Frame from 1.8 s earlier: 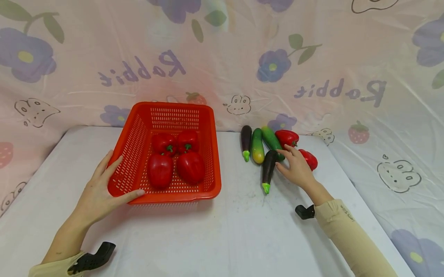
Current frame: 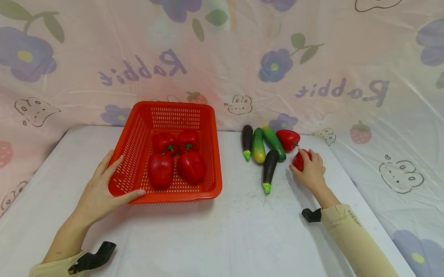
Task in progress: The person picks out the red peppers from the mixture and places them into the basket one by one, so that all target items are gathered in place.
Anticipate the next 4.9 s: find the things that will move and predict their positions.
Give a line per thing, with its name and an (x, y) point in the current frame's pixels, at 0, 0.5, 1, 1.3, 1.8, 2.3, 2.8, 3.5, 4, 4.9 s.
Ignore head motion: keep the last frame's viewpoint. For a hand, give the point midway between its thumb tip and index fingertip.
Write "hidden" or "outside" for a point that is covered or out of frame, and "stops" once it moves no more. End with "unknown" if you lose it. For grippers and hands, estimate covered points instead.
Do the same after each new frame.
red bell pepper: (302, 160) (302, 160) (302, 159) (302, 157) (300, 153) (295, 151) (289, 148) (277, 145) (267, 142) (250, 135)
right hand: (299, 159) (300, 160) (300, 159) (300, 158) (298, 153) (292, 150) (285, 149) (275, 148) (265, 146) (248, 138)

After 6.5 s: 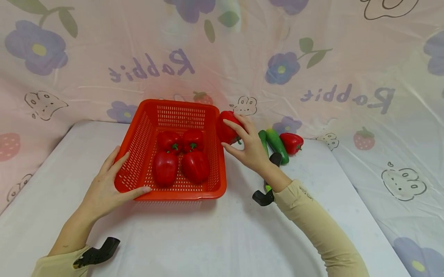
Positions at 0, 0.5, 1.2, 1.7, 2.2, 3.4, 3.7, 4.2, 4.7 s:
red bell pepper: (228, 127) (219, 132) (203, 144) (193, 156) (188, 168) (185, 178) stops
right hand: (225, 133) (216, 139) (203, 153) (193, 168) (189, 179) (187, 181) (188, 185) (188, 181) (192, 174)

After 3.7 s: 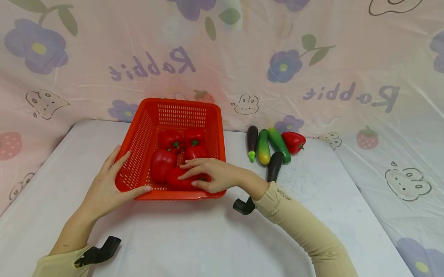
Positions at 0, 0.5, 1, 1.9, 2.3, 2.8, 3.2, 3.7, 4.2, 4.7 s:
right hand: (189, 184) (189, 181) (192, 173) (208, 158) (215, 155) (224, 152) (233, 151) (242, 150) (248, 151) (254, 151)

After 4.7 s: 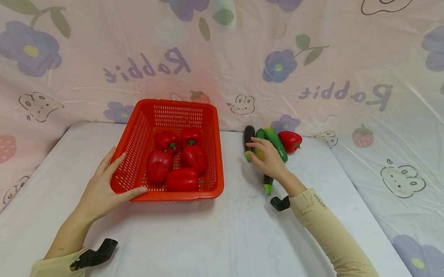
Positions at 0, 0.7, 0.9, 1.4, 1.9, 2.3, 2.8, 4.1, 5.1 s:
right hand: (250, 151) (257, 150) (258, 150) (264, 150) (270, 150) (276, 147) (283, 144) (291, 137) (291, 139)

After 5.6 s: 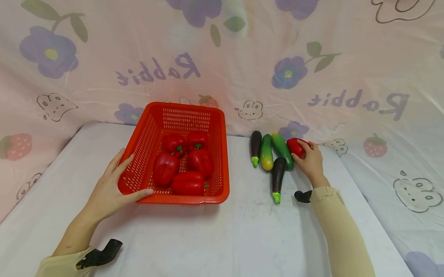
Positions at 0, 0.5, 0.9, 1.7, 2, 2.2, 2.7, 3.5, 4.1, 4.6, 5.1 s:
red bell pepper: (298, 148) (299, 147) (298, 143) (292, 135) (289, 132) (287, 130) (279, 124) (266, 120) (255, 117) (243, 114) (233, 109)
right hand: (300, 148) (300, 148) (301, 144) (293, 136) (291, 133) (288, 131) (280, 126) (267, 122) (256, 119) (243, 116) (233, 111)

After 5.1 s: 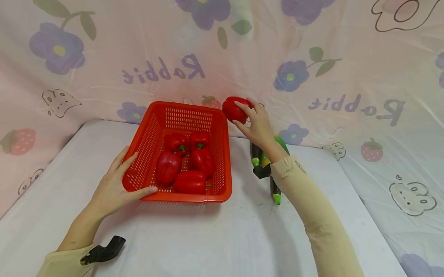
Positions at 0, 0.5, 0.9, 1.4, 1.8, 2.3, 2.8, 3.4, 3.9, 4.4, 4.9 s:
red bell pepper: (237, 110) (226, 105) (218, 101) (206, 99) (198, 101) (186, 105) (184, 111) (183, 119) (182, 122) (178, 125) (174, 125)
right hand: (237, 112) (226, 107) (218, 102) (205, 100) (196, 102) (184, 106) (180, 112) (180, 118) (179, 121) (179, 120) (180, 124)

